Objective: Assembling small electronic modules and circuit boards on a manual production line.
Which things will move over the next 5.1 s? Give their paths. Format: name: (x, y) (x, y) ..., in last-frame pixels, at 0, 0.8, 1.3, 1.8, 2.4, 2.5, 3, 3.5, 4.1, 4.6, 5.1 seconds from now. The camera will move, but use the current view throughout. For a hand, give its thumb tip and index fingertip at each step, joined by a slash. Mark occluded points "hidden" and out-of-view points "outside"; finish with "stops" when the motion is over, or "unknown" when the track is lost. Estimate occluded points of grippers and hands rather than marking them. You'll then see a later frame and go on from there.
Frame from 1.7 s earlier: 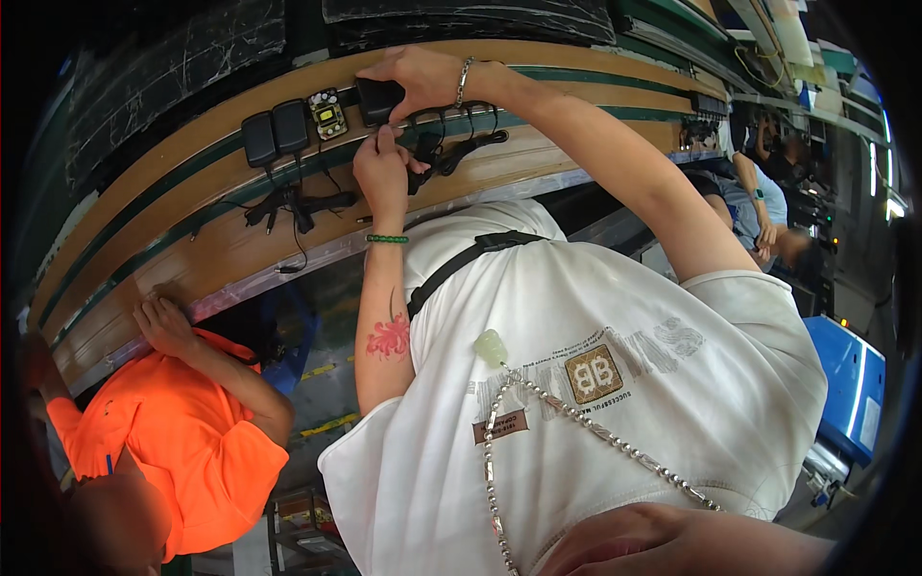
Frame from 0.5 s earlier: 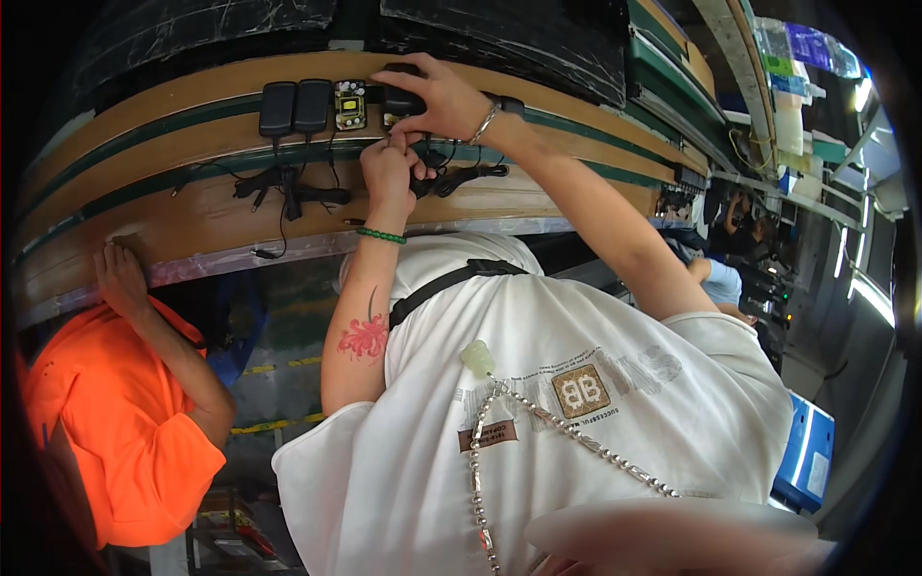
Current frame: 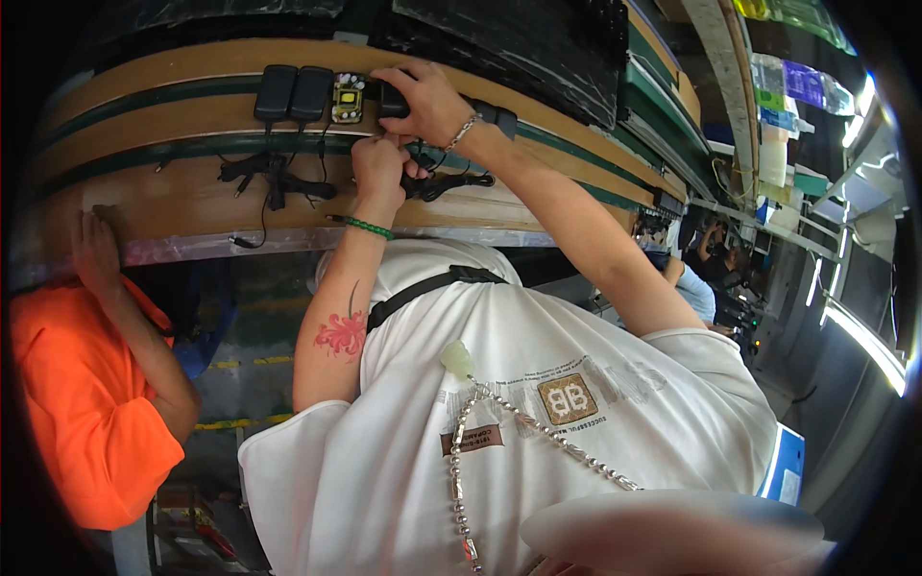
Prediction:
black adapter cover: hidden hidden hidden hidden hidden (590, 39) (538, 30) (398, 57) (358, 70) stops
adapter base with circuit board and cable: (347, 98) (347, 98) (347, 98) (347, 98) (347, 98) (352, 104) (374, 96) (373, 102) (374, 108) stops
left hand: (395, 129)/(411, 136) (393, 131)/(412, 138) (395, 133)/(416, 139) (394, 120)/(410, 148) (323, 158)/(308, 160) (320, 161)/(306, 162) (337, 148)/(344, 145) (342, 147)/(342, 138) (341, 145)/(352, 160) (340, 134)/(350, 154) (339, 135)/(347, 153)
right hand: (385, 122)/(376, 72) (404, 121)/(401, 79) (410, 122)/(417, 91) (405, 119)/(409, 103) (570, 48)/(577, 36) (563, 50)/(570, 35) (511, 35)/(537, 11) (386, 87)/(390, 46) (349, 99)/(352, 57) stops

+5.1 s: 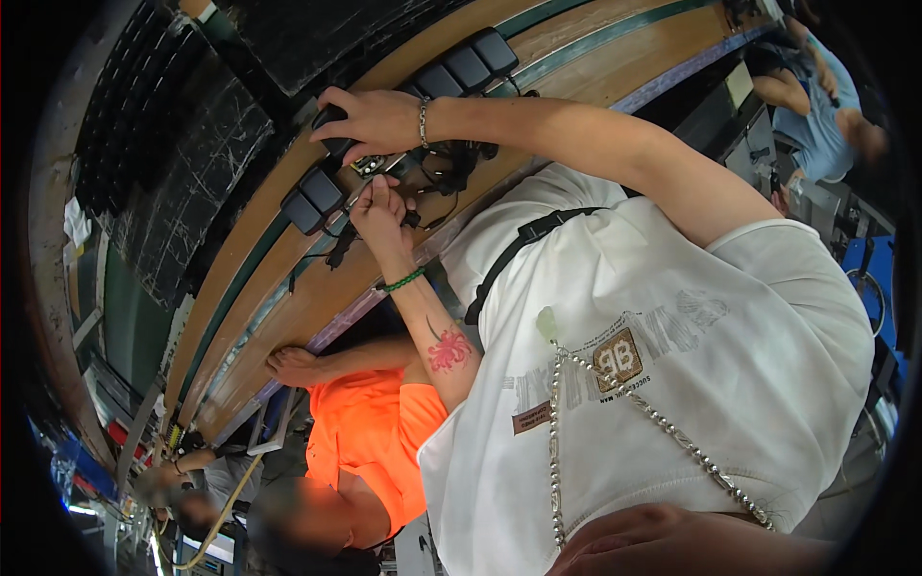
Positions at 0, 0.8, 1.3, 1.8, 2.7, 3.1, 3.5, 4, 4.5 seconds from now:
black adapter cover: (333, 131) (364, 141) (364, 139) (364, 133) hidden hidden hidden hidden hidden
black power adapter: (301, 212) (301, 212) (301, 212) (301, 212) (482, 32) outside hidden hidden hidden
black power adapter: (321, 192) (321, 192) (321, 192) (321, 192) (503, 21) outside hidden hidden hidden
row of black power adapters: (461, 69) (461, 69) (461, 69) (461, 69) outside outside stops
adapter base with circuit board and cable: hidden hidden hidden (221, 326) (221, 326) (221, 326) (286, 216) (309, 191) (426, 92)
adapter base with circuit board and cable: hidden hidden hidden (215, 341) (215, 341) (215, 341) (271, 236) (288, 211) (401, 110)
adapter base with circuit board and cable: hidden hidden hidden (258, 272) (258, 272) (258, 272) (258, 272) (271, 235) (374, 131)
left hand: (372, 175)/(390, 181) (382, 157)/(399, 160) (379, 156)/(403, 156) (359, 149)/(398, 157) (416, 229)/(416, 224) (443, 205)/(438, 202) (326, 215)/(294, 220) (298, 203)/(271, 229) (444, 147)/(422, 139)
right hand: (351, 150)/(317, 133) (380, 157)/(342, 124) (376, 145)/(342, 120) (376, 135)/(364, 121) (483, 49)/(474, 34) outside outside outside (422, 86)/(407, 46)

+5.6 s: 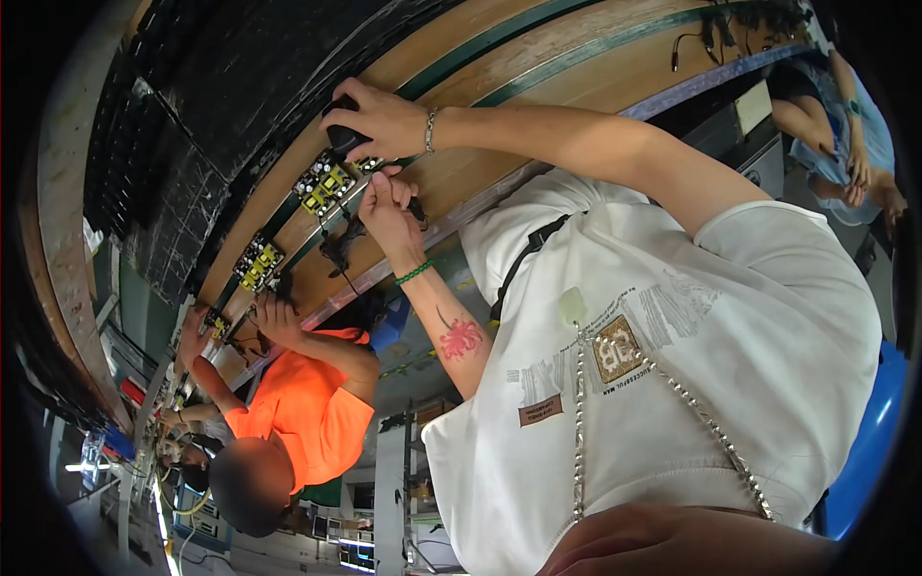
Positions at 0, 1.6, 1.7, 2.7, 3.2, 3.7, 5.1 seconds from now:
adapter base with circuit board and cable: (363, 160) (382, 123) (382, 122) (373, 127) (374, 131) hidden hidden
black adapter cover: (346, 128) (360, 115) (359, 115) (367, 132) (360, 127) (369, 146) (369, 146)
left hand: (374, 173)/(397, 171) (397, 134)/(416, 143) (396, 134)/(416, 142) (394, 133)/(410, 135) (376, 143)/(413, 140) (363, 212)/(355, 211) (361, 202)/(361, 191)
right hand: (355, 151)/(326, 126) (370, 124)/(342, 102) (372, 124)/(342, 103) (395, 131)/(352, 100) (393, 127)/(385, 109) outside (388, 21)/outside

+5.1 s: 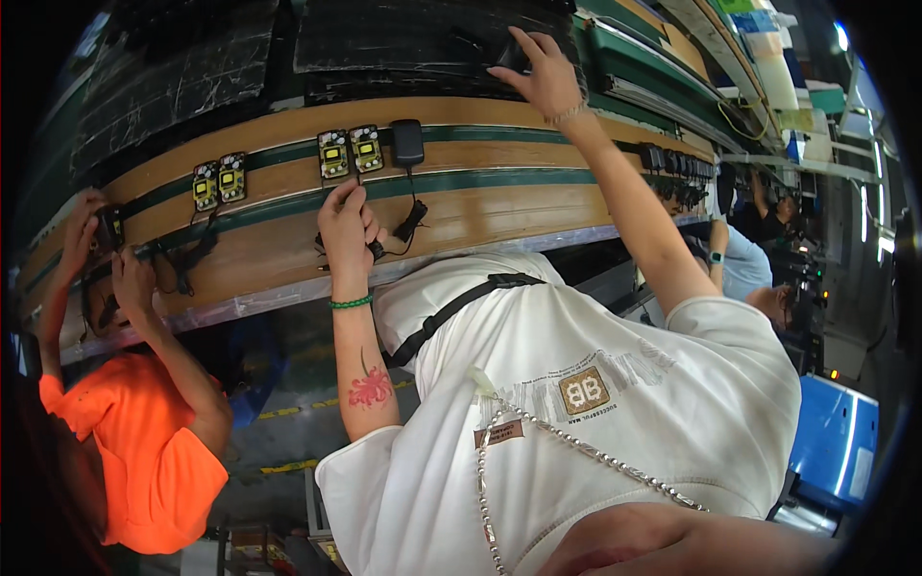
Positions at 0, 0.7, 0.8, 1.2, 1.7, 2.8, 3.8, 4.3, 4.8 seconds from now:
black adapter cover: (514, 56) (370, 118) (370, 118) (372, 118) (372, 119) (373, 118) (368, 137) (377, 145) (377, 145)
left hand: (358, 189)/(361, 182) (375, 180)/(387, 191) (376, 173)/(389, 187) (377, 175)/(388, 190) (378, 182)/(388, 191) (374, 179)/(388, 192) (375, 167)/(393, 177) (335, 198)/(337, 203) (335, 195)/(347, 190)
right hand: (489, 77)/(500, 36) (370, 148)/(350, 114) (370, 149)/(350, 114) (370, 149)/(350, 114) (368, 156)/(352, 118) (366, 152)/(350, 116) (382, 159)/(385, 137) (455, 39)/(447, 12) (469, 51)/(472, 17)

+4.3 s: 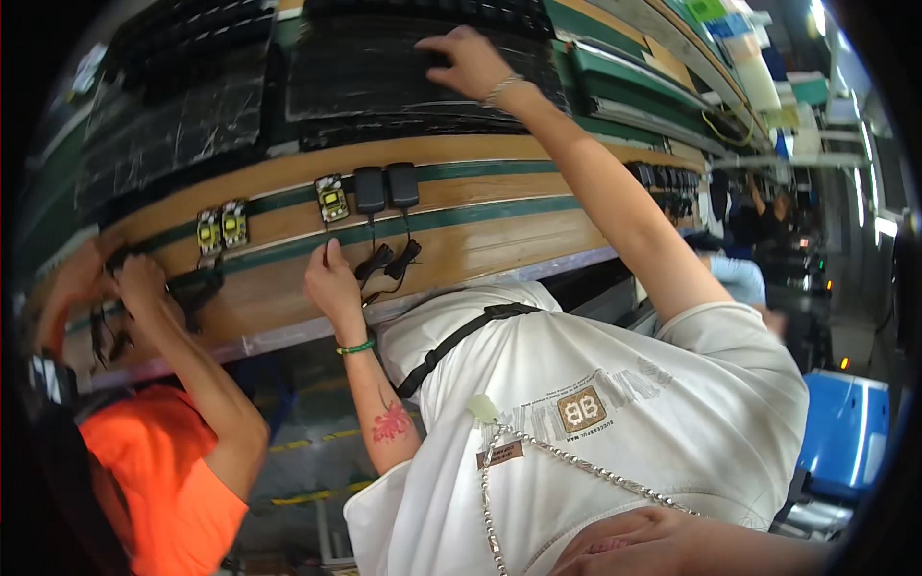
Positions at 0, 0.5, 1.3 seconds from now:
black adapter cover: (439, 60) (456, 71) (333, 164)
left hand: (333, 240)/(336, 244) (333, 237)/(344, 231) (341, 224)/(351, 221)
right hand: (439, 76)/(430, 49) (454, 86)/(455, 51) (339, 190)/(314, 170)

